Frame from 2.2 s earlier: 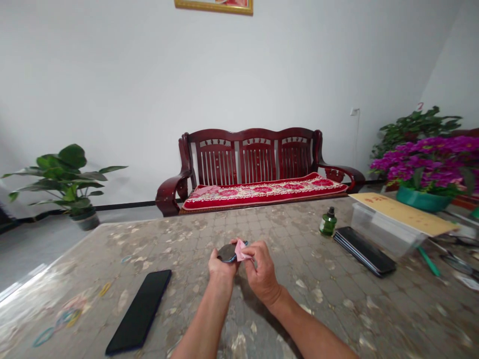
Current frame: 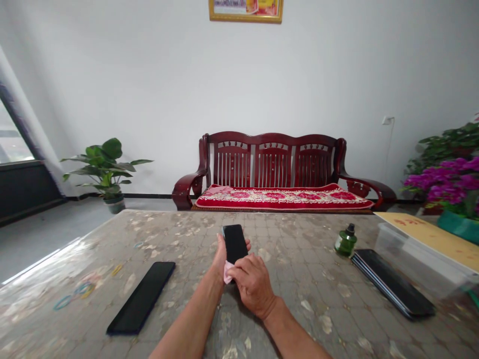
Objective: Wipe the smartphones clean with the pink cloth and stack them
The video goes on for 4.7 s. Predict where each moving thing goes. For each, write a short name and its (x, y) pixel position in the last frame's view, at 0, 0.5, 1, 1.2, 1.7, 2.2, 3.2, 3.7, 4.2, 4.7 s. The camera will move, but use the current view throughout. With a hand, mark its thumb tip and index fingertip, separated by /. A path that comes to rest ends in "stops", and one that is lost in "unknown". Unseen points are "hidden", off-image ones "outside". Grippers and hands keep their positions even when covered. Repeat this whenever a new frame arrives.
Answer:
black smartphone: (237, 252) (242, 256) (245, 257) (244, 257) (238, 249) (235, 249) (237, 251) (237, 251) (239, 253) (242, 255)
small pink cloth: (228, 272) (240, 255) (241, 253) (237, 259) (236, 263) (242, 260) (240, 257) (239, 257) stops
left hand: (221, 234)/(242, 234) (232, 234)/(254, 240) (237, 236)/(255, 245) (237, 236)/(256, 238) (224, 231)/(244, 228) (220, 230)/(241, 227) (225, 231)/(246, 229) (222, 232)/(248, 230) (223, 234)/(250, 234) (227, 235)/(255, 236)
right hand: (234, 271)/(230, 273) (244, 257)/(240, 260) (247, 255)/(243, 255) (243, 259)/(239, 261) (243, 263)/(239, 266) (249, 264)/(242, 262) (247, 261)/(239, 258) (247, 260)/(238, 258) (243, 260)/(236, 262) (244, 258)/(237, 257)

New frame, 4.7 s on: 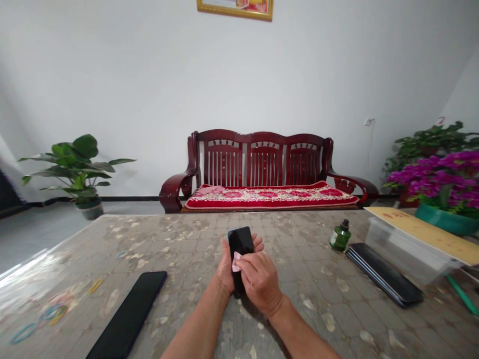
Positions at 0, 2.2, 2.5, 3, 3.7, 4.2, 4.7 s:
black smartphone: (242, 258) (246, 259) (244, 259) (239, 255) (229, 251) (229, 251) (233, 253)
small pink cloth: (236, 262) (238, 257) (237, 265) (230, 276) (241, 271) (240, 273) (243, 267)
left hand: (225, 238)/(254, 238) (232, 239)/(257, 242) (226, 240)/(258, 240) (219, 237)/(249, 234) (209, 234)/(235, 227) (209, 236)/(234, 226) (214, 235)/(240, 228)
right hand: (245, 262)/(237, 261) (244, 258)/(239, 263) (244, 267)/(237, 271) (236, 277)/(232, 282) (248, 275)/(242, 279) (249, 276)/(242, 281) (251, 267)/(244, 274)

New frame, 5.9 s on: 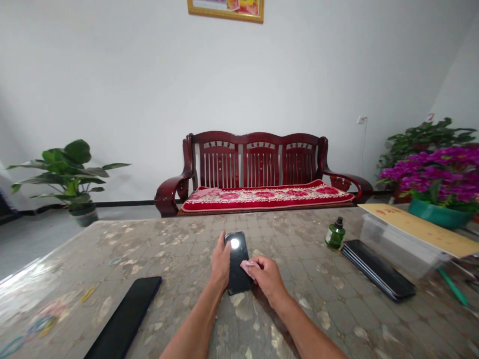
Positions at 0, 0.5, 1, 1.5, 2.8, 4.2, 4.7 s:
black smartphone: (239, 262) (242, 266) (245, 269) stops
small pink cloth: (248, 266) (249, 267) (252, 266) (264, 252) (248, 260) (237, 251) (237, 255)
right hand: (244, 263)/(247, 271) (248, 267)/(248, 271) (253, 267)/(253, 271) (264, 250)/(262, 253) (254, 259)/(249, 266) (244, 245)/(237, 252) (243, 252)/(237, 260)

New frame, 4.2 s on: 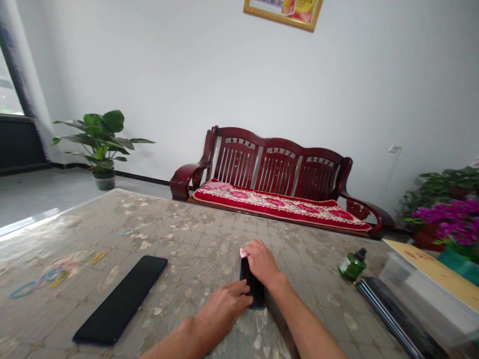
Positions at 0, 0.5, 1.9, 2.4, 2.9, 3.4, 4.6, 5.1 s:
black smartphone: (251, 278) (252, 277) (254, 276) (253, 276) (252, 276) hidden (254, 257) (253, 258)
small pink cloth: (244, 253) (244, 258) (253, 260) (251, 264) (255, 257) (254, 273) (262, 258) (254, 260)
left hand: (250, 302)/(256, 311) (248, 300)/(255, 310) (244, 303)/(254, 301) (245, 302)/(254, 301) (238, 273)/(246, 270) unknown
right hand: (252, 250)/(244, 255) (251, 257)/(243, 263) (258, 261)/(250, 264) (259, 264)/(250, 266) (262, 256)/(253, 258) (260, 273)/(253, 276) (270, 261)/(261, 260) (265, 262)/(256, 261)

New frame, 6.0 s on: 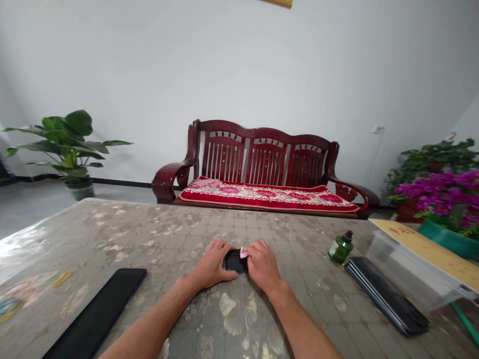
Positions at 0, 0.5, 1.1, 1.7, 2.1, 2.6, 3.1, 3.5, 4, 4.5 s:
small pink cloth: (244, 252) (248, 253) (250, 257) (259, 254) (263, 256) (264, 253) (263, 249) (260, 249) stops
right hand: (253, 255)/(243, 255) (258, 257)/(248, 257) (259, 260)/(251, 259) (266, 259)/(257, 258) (269, 262)/(260, 260) (270, 258)/(262, 257) (270, 252)/(261, 253) (268, 251)/(259, 251) stops

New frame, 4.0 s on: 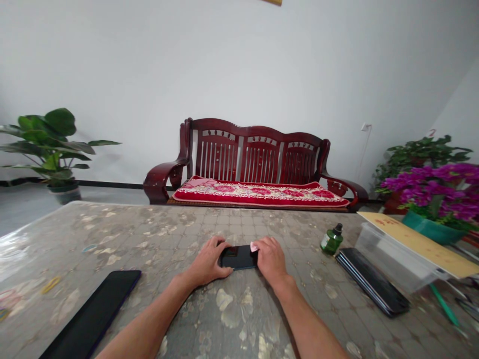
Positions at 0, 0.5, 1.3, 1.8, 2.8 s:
small pink cloth: (254, 246) (254, 246) (264, 254) (256, 253) (243, 259)
right hand: (261, 248)/(252, 249) (261, 248)/(252, 249) (269, 255)/(265, 257) (264, 256)/(256, 256) (253, 261)/(243, 262)

